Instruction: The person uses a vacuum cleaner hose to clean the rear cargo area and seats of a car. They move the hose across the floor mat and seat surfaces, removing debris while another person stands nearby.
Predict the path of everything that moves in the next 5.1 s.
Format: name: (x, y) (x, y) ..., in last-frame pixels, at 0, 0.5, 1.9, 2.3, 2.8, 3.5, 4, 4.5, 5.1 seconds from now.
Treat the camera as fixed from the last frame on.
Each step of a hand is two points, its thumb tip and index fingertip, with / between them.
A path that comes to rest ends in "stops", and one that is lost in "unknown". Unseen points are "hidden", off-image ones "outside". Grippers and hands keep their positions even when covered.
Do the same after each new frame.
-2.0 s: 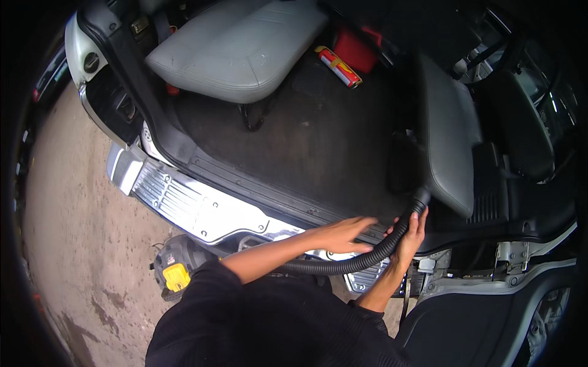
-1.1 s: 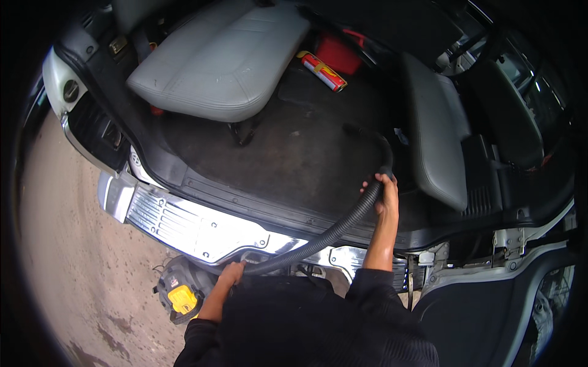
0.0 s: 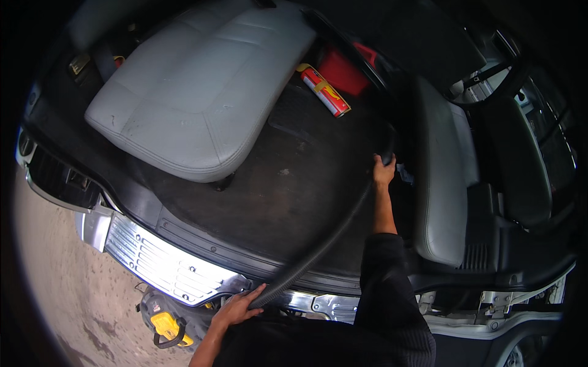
black ribbed vacuum hose with nozzle: (342, 228) (357, 232) (334, 262) (352, 277) (347, 267) (340, 263) (353, 250) (349, 285) (337, 333)
crumpled white paper scrap: (405, 174) (405, 174) (405, 174) (405, 174) (405, 174) (405, 174) (393, 172) (377, 169) (258, 187)
left hand: (263, 311)/(265, 283) (242, 316)/(246, 291) (232, 318)/(244, 297) (221, 319)/(233, 300) (226, 317)/(235, 302) (220, 317)/(227, 301) (250, 314)/(257, 295) (209, 323)/(217, 309) (255, 185)/(250, 168)
right hand: (378, 155)/(398, 152) (398, 190)/(414, 190) (345, 210)/(364, 186) (380, 242)/(403, 236) (385, 232)/(404, 232) (376, 229)/(398, 228) (406, 203)/(401, 205) (380, 263)/(397, 257) (366, 316)/(362, 294)

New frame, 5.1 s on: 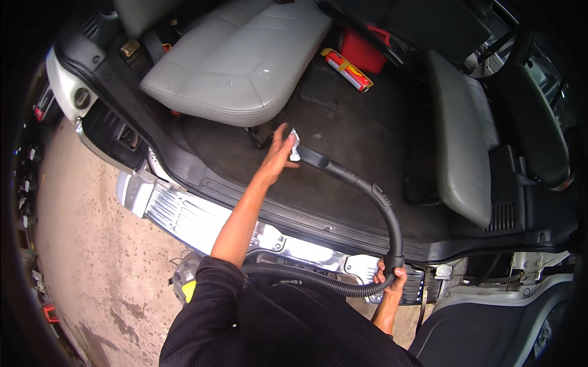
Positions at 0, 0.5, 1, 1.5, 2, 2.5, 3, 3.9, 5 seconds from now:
black ribbed vacuum hose with nozzle: (367, 290) (358, 290) (358, 269) (364, 254) (373, 239) (380, 221) (374, 205) (391, 195) (377, 165)
crumpled white paper scrap: (294, 145) (254, 144) (124, 299) (182, 320) (239, 331) stops
left hand: (291, 132)/(286, 126) (247, 139)/(248, 150) (124, 309)/(125, 310) (252, 341)/(257, 344) (245, 343)/(248, 344) (229, 271)/(226, 265) (272, 281)/(273, 261) (310, 273)/(313, 255) (319, 245)/(324, 218)
right hand: (397, 271)/(392, 249) (386, 269)/(386, 236) (394, 244)/(409, 228) (400, 220)/(424, 218) (414, 194)/(432, 198) (435, 174)/(432, 176) (435, 173)/(428, 175) (425, 156)/(421, 159) (416, 128)/(413, 130)

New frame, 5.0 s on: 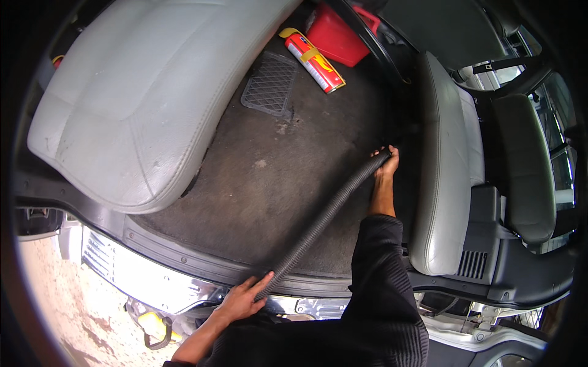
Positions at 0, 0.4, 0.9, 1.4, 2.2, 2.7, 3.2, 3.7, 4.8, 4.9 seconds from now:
black ribbed vacuum hose with nozzle: (338, 200) (323, 186) (318, 196) (328, 178) (326, 252) (331, 263) (344, 279) (329, 246) (340, 253) (342, 259)
left hand: (267, 301)/(270, 271) (263, 287)/(265, 258) (239, 302)/(240, 278) (257, 291)/(257, 259) (244, 317)/(253, 295) (224, 320)/(241, 299) (216, 318)/(236, 301) (223, 321)/(225, 294) (244, 320)/(253, 294) (250, 320)/(261, 294)
right hand: (391, 146)/(387, 147) (387, 137)/(380, 139) (373, 154)/(373, 153) (375, 124)/(375, 126) (398, 169)/(391, 170) (389, 201)/(386, 199) (383, 235)/(393, 223) (367, 189)/(381, 185) (381, 179)/(394, 174) (382, 182)/(397, 176)

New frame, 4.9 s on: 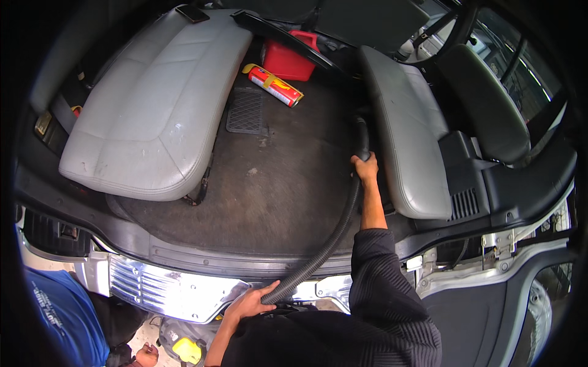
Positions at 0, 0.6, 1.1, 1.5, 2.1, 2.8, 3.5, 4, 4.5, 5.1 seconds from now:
black ribbed vacuum hose with nozzle: (339, 229) (329, 283) (338, 304) (351, 306) (343, 299) (363, 329) (358, 311) (360, 319) (365, 332) (361, 327)
left hand: (275, 308)/(279, 280) (221, 332)/(224, 313) (237, 344)/(243, 330) (255, 348)/(260, 334) (258, 343)/(257, 328) (263, 339)/(261, 327) (272, 339)/(268, 328) (268, 341)/(266, 329) (270, 340)/(269, 328) (266, 340)/(264, 328)
right hand: (354, 160)/(366, 152) (356, 236)/(364, 226) (360, 256)/(373, 243) (372, 262)/(385, 248) (368, 252)/(376, 238) (383, 305)/(388, 288) (378, 275)/(386, 252) (377, 290)/(384, 268) (384, 313)/(383, 295) (374, 308)/(378, 290)

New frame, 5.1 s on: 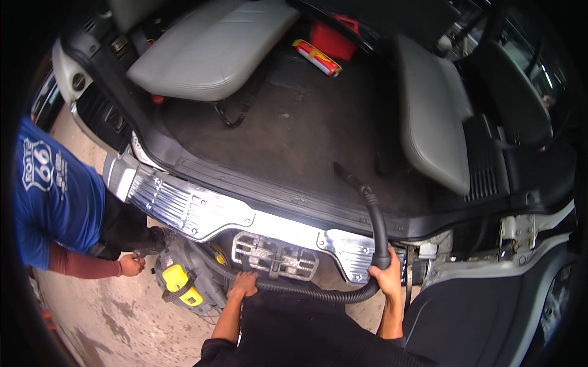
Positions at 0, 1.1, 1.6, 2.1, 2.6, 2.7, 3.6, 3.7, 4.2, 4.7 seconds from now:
black ribbed vacuum hose with nozzle: (354, 296) (351, 267) (340, 247) (349, 260) (347, 276) (340, 264) (329, 294) (328, 294) (321, 293) (313, 265)
left hand: (255, 288)/(258, 277) (253, 287)/(257, 278) (255, 283)/(258, 273) (257, 284)/(258, 276) (254, 287)/(255, 277) (253, 287)/(255, 276) (245, 288)/(247, 277) (245, 287)/(247, 276) (239, 289)/(241, 278) (238, 285)/(239, 274)
right hand: (370, 266)/(379, 249) (364, 230)/(374, 210) (351, 198)/(362, 181) (360, 225)/(374, 204) (362, 243)/(374, 220) (353, 224)/(366, 204) (346, 262)/(355, 245) (347, 265)/(355, 249) (335, 260)/(345, 245) (327, 220)/(339, 206)

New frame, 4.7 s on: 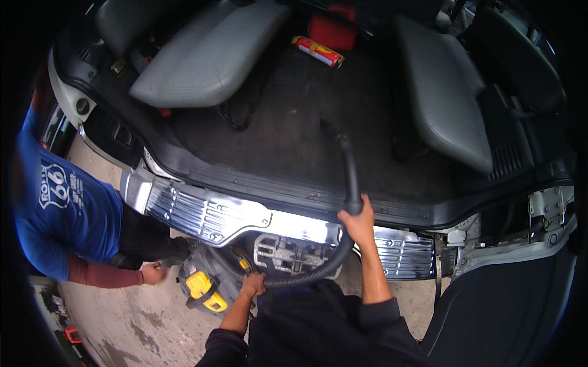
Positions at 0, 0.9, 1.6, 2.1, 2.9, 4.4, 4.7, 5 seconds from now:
black ribbed vacuum hose with nozzle: (336, 262) (336, 263) (330, 235) (329, 239) (330, 219) (334, 275) (327, 211) (325, 244)
left hand: (262, 289)/(263, 277) (265, 289)/(266, 278) (263, 278)/(264, 268) (262, 281)/(263, 270) (260, 257)/(260, 244) (259, 281)/(262, 261) (284, 267)/(279, 247) (274, 280)/(277, 265)
right hand: (344, 214)/(356, 197) (344, 207)/(364, 188) (339, 176)/(354, 164) (338, 178)/(354, 165) (340, 169)/(354, 159) (339, 226)/(357, 210) (327, 152)/(344, 141) (319, 186)/(339, 168)

